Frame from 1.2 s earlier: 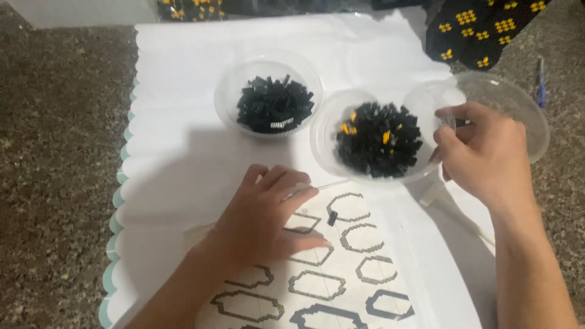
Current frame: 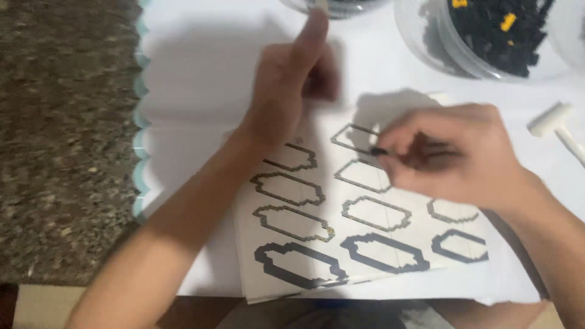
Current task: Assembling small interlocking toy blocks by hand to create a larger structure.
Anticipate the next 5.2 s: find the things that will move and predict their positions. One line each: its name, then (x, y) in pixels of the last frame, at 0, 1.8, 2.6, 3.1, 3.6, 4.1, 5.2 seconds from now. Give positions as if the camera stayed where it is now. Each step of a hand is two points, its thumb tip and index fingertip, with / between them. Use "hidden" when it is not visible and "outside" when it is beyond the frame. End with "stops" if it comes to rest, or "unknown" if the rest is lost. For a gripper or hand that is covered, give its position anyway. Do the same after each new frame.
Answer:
black toy block: (378, 152) (406, 133) (398, 128) (399, 129) (399, 128) (402, 121) (399, 122)
small black toy block: hidden hidden (429, 131) (410, 128) (411, 127) (413, 131) (407, 129)
left hand: (318, 19)/(327, 96) (407, 126)/(415, 133) (395, 118)/(402, 133) (399, 124)/(408, 129) (397, 121)/(409, 126) (394, 110)/(404, 124) (393, 112)/(403, 124)
right hand: (382, 157)/(383, 157) outside/(568, 8) (424, 150)/(421, 125) (399, 145)/(415, 130) (401, 138)/(408, 126) (425, 137)/(417, 129) (414, 132)/(407, 132)

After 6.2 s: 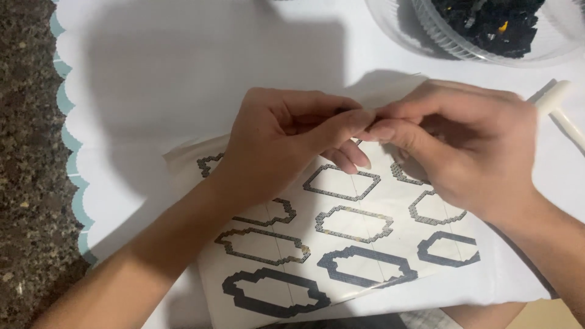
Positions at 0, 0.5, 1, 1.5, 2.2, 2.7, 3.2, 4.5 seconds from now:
black toy block: (352, 111) (357, 126) (357, 138) (368, 135) (363, 122) (364, 110) (360, 116) (354, 107)
small black toy block: (376, 120) (381, 135) (390, 152) (393, 142) (379, 124) (379, 109) (380, 116) hidden
long black toy block: hidden hidden hidden hidden outside (415, 120) (401, 119) (391, 115)
left hand: (361, 123)/(372, 115) (372, 142)/(384, 132) (381, 154)/(379, 165) (379, 145)/(388, 157) (360, 116)/(367, 146) (365, 119)/(382, 107) (365, 130)/(381, 104) (364, 124)/(378, 115)
right hand: (377, 135)/(380, 123) (379, 150)/(383, 135) (392, 179)/(392, 151) outside outside (403, 148)/(407, 125) (397, 135)/(393, 105) (378, 135)/(398, 126)

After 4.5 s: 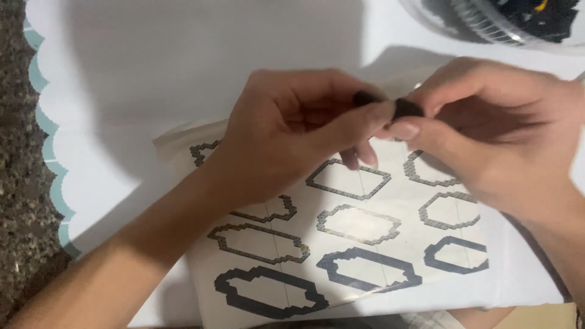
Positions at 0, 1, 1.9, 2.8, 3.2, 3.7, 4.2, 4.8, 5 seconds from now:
black toy block: (368, 101) (354, 103) (357, 110) (361, 115) (359, 116) (356, 115) (354, 104) (357, 110) (356, 111)
long black toy block: (409, 110) (404, 129) (400, 132) (403, 133) (407, 131) (408, 129) (398, 125) stops
left hand: (379, 123)/(395, 111) (378, 114)/(393, 126) (384, 119)/(389, 140) (383, 136)/(394, 131) (387, 133)/(395, 129) (385, 132)/(393, 132) (375, 120)/(395, 122) (377, 123)/(392, 130) (377, 125)/(396, 127)
right hand: (391, 132)/(415, 123) (408, 150)/(398, 137) (400, 152)/(396, 145) (397, 152)/(396, 146) (395, 153)/(394, 144) (393, 148)/(401, 149) (411, 137)/(391, 129) (411, 138)/(397, 134) (409, 137)/(398, 138)

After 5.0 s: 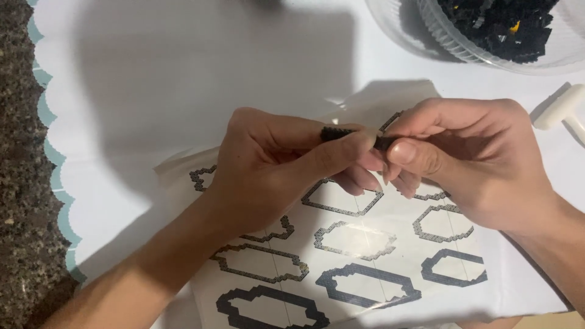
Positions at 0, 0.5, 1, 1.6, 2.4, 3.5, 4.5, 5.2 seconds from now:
left hand: (357, 148)/(377, 148) (360, 150)/(378, 150) (360, 148)/(379, 148) (363, 149)/(382, 152) (350, 132)/(373, 147) (353, 140)/(373, 150) (353, 142)/(371, 145) (353, 145)/(371, 145)

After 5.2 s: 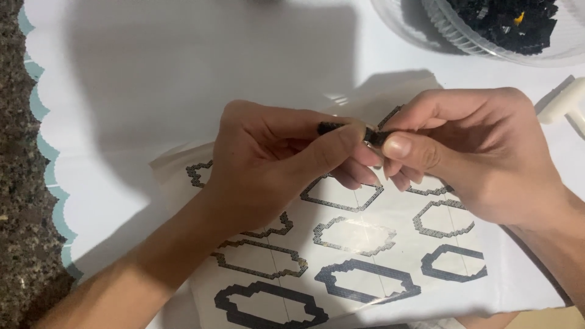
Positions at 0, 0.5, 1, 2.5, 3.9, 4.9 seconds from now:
black toy block: (335, 129) (333, 129) (345, 148) (363, 168) (384, 164) (396, 169)
long black toy block: (378, 138) (376, 138) (387, 152) (419, 124) (424, 166) (412, 165)
left hand: (354, 138)/(373, 139) (353, 139)/(374, 146) (368, 164)/(379, 149) (381, 187)/(380, 178) (369, 166)/(395, 155) (382, 170)/(400, 153)
right hand: (386, 147)/(382, 149) (384, 148)/(380, 151) (389, 167)/(387, 167) (415, 145)/(419, 120) (432, 182)/(436, 165) (424, 178)/(429, 169)

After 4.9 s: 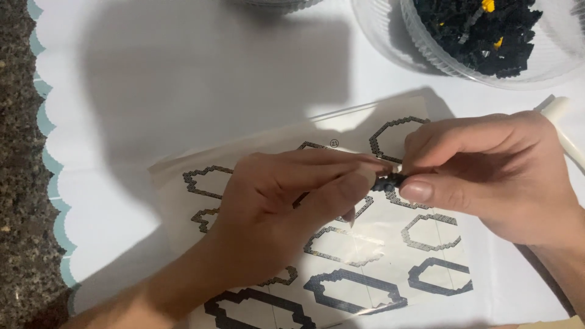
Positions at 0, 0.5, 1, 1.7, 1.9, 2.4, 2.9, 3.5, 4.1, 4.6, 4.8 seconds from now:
black toy block: (377, 183) (341, 173) (340, 176) (358, 174) (353, 166) (346, 161) (357, 172) (349, 162) (339, 157) (340, 168) (340, 168)
long black toy block: (397, 180) (381, 184) (375, 176) (367, 162) (383, 146) (420, 134) (414, 122) (372, 159) (389, 151) (394, 158) (391, 170)
left hand: (362, 184)/(381, 169) (368, 186)/(373, 176) (365, 196)/(386, 151) (364, 187)/(355, 162) (359, 173)/(365, 148) (361, 174)/(371, 161) (366, 191)/(362, 157) (356, 182)/(358, 155) (339, 169)/(353, 149) (345, 185)/(355, 164) (342, 185)/(354, 161)
right hand: (407, 192)/(412, 184) (374, 202)/(371, 191) (372, 203)/(361, 179) (386, 184)/(372, 174) (402, 166)/(380, 170) (434, 131)/(423, 179) (416, 146)/(418, 127) (366, 169)/(381, 164) (391, 162)/(377, 146) (402, 171)/(391, 156) (398, 182)/(383, 171)

